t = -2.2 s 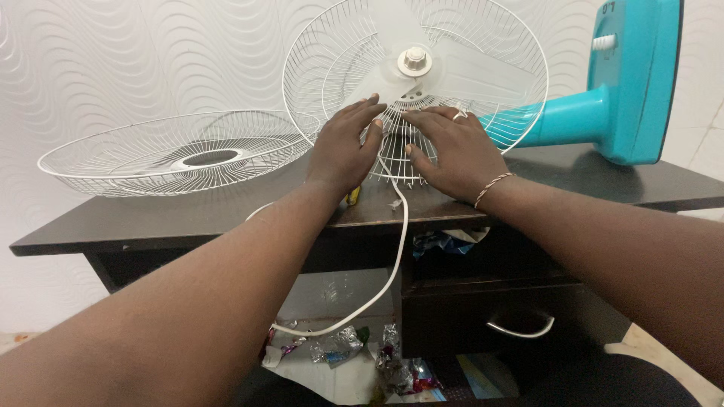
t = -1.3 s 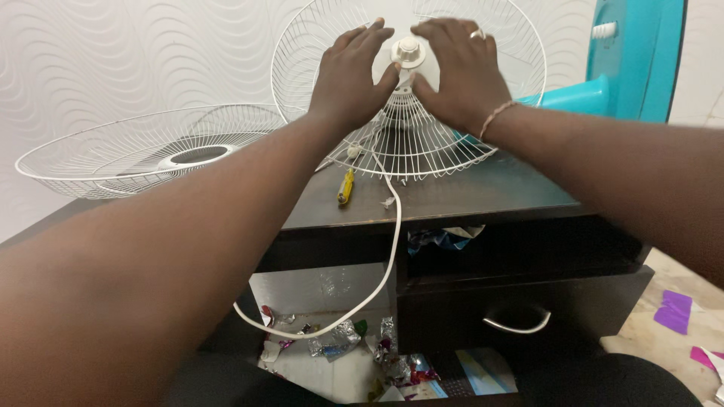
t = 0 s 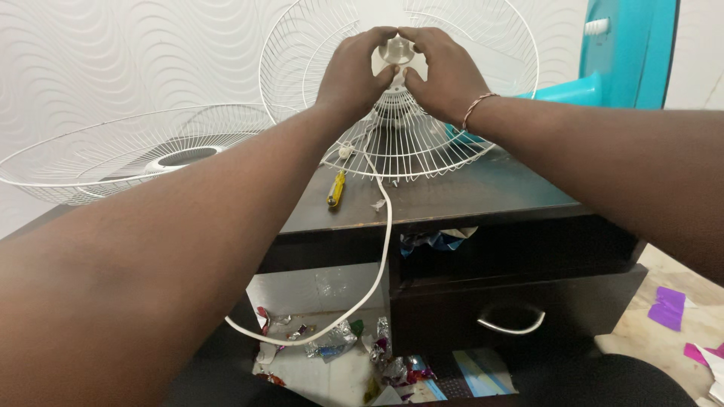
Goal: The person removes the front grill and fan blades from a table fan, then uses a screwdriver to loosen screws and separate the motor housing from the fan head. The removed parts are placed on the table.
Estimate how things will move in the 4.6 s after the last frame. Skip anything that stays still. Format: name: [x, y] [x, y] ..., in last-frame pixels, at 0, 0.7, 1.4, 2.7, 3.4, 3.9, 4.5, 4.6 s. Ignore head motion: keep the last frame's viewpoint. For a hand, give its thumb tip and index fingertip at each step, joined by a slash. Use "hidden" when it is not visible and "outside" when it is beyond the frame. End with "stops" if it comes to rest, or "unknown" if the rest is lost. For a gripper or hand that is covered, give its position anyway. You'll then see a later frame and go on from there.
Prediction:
white blade cap: [396, 49] [386, 54] [380, 51] [296, 151] [304, 196] stops
left hand: [395, 69]/[391, 29] [394, 66]/[385, 43] [382, 63]/[373, 44] [301, 162]/[299, 149] [304, 199]/[309, 178] [336, 105]/[328, 115] [381, 53]/[354, 51] [388, 54]/[358, 42]
right hand: [408, 73]/[402, 31] [400, 90]/[389, 36] [398, 104]/[395, 44] [383, 140]/[377, 102] [387, 142]/[381, 102] [402, 131]/[400, 88] [411, 138]/[409, 88] [409, 139]/[406, 88]

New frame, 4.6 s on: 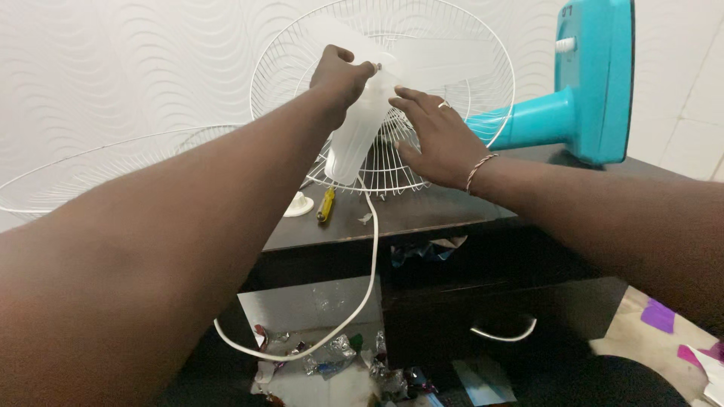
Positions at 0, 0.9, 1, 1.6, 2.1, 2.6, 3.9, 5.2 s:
translucent three-blade fan rotor: [377, 75] [383, 74] [383, 75] [387, 72] [385, 65] [383, 62] [279, 55] [220, 161]
teal table fan with rear grill: [477, 125] [480, 124] [481, 125] [485, 121] [486, 119] [485, 119] [458, 131] [458, 131]
left hand: [375, 68]/[346, 57] [375, 81]/[347, 66] [378, 80]/[345, 65] [379, 70]/[371, 85] [381, 58]/[375, 78] [382, 56]/[375, 69] [271, 47]/[272, 58] [200, 141]/[201, 164]
right hand: [399, 148]/[393, 99] [422, 161]/[423, 146] [423, 157]/[421, 149] [407, 140]/[407, 103] [409, 156]/[403, 111] [411, 157]/[404, 112] [412, 160]/[402, 118] [409, 161]/[402, 120]

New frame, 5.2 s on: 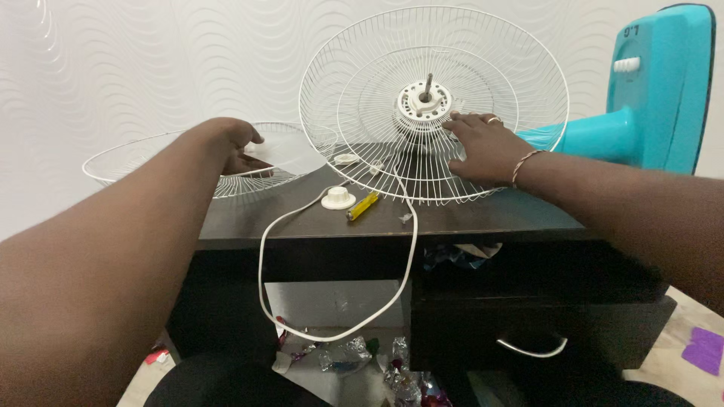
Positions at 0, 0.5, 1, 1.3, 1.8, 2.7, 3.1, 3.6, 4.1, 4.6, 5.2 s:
left hand: [252, 133]/[250, 155] [244, 134]/[237, 155] [356, 125]/[350, 113] [370, 153]/[365, 129] [376, 146]/[370, 130] [435, 141]/[417, 93] [435, 146]/[414, 99] [433, 148]/[415, 83] [431, 148]/[416, 84] [431, 133]/[419, 73] [427, 131]/[423, 80]
right hand: [452, 165]/[448, 124] [449, 161]/[447, 123] [444, 176]/[462, 184] [439, 187]/[458, 193] [450, 186]/[471, 194] [429, 119]/[449, 89] [415, 114]/[456, 97] stops

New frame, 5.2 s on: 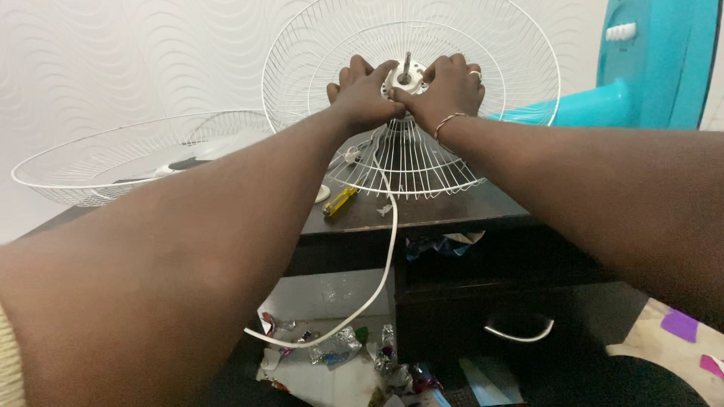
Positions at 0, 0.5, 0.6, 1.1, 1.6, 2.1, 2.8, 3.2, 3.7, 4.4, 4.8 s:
left hand: [400, 116]/[394, 64] [399, 119]/[383, 71] [400, 118]/[380, 73] [399, 118]/[378, 76] [399, 116]/[379, 82] [400, 116]/[380, 88] [401, 114]/[382, 87] [401, 115]/[381, 90] [399, 113]/[381, 90] [395, 112]/[390, 55] [394, 102]/[395, 57]
right hand: [392, 97]/[430, 81] [398, 98]/[421, 76] [400, 100]/[417, 75] [409, 97]/[414, 70] [414, 93]/[413, 68] [416, 88]/[417, 72] [418, 88]/[422, 77] [422, 81]/[423, 77] [421, 85]/[422, 80] [413, 93]/[424, 75] [417, 90]/[422, 89]

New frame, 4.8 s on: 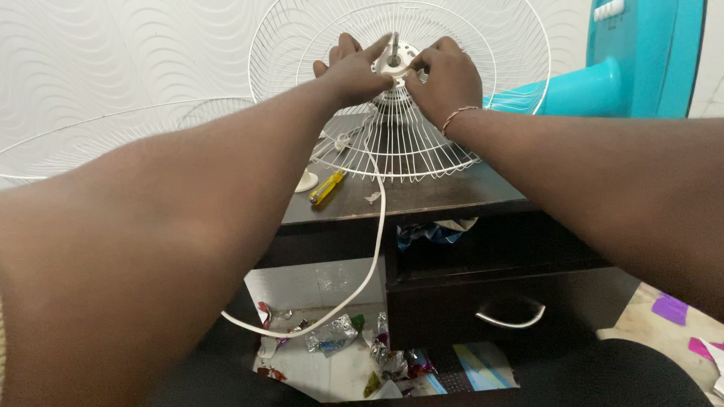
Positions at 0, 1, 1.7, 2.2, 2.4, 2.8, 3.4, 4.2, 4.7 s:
left hand: [389, 88]/[388, 41] [385, 77]/[388, 41] [400, 77]/[370, 53] [388, 63]/[371, 58] [383, 65]/[370, 61] [386, 59]/[368, 66] [385, 54]/[370, 72] [380, 67]/[393, 43] [378, 70]/[390, 44]
right hand: [411, 75]/[416, 74] [409, 71]/[412, 71] [398, 76]/[414, 58] [400, 79]/[412, 61] [401, 77]/[412, 60] [410, 71]/[409, 54] [412, 67]/[412, 60] [411, 72]/[419, 73] [411, 73]/[411, 70]

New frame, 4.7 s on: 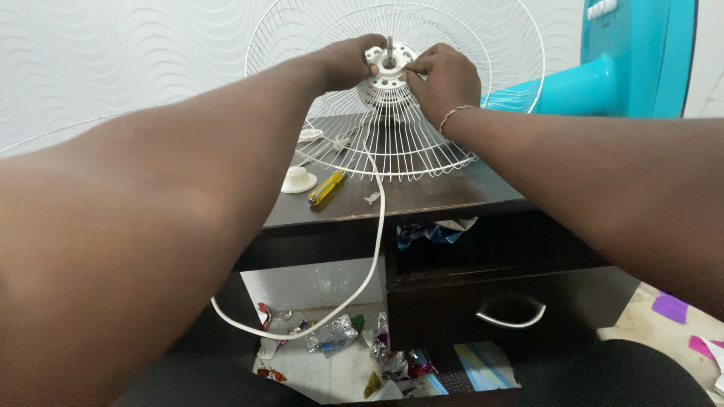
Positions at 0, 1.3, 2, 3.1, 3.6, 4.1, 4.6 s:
left hand: [374, 72]/[385, 45] [390, 76]/[361, 69] [378, 83]/[374, 36] [387, 76]/[375, 70] [386, 75]/[380, 70] [388, 79]/[386, 51] [394, 75]/[381, 70]
right hand: [406, 74]/[407, 72] [403, 75]/[405, 63] [404, 78]/[413, 79] [410, 72]/[412, 72] [399, 79]/[426, 63] [406, 78]/[423, 72] [409, 78]/[417, 71]

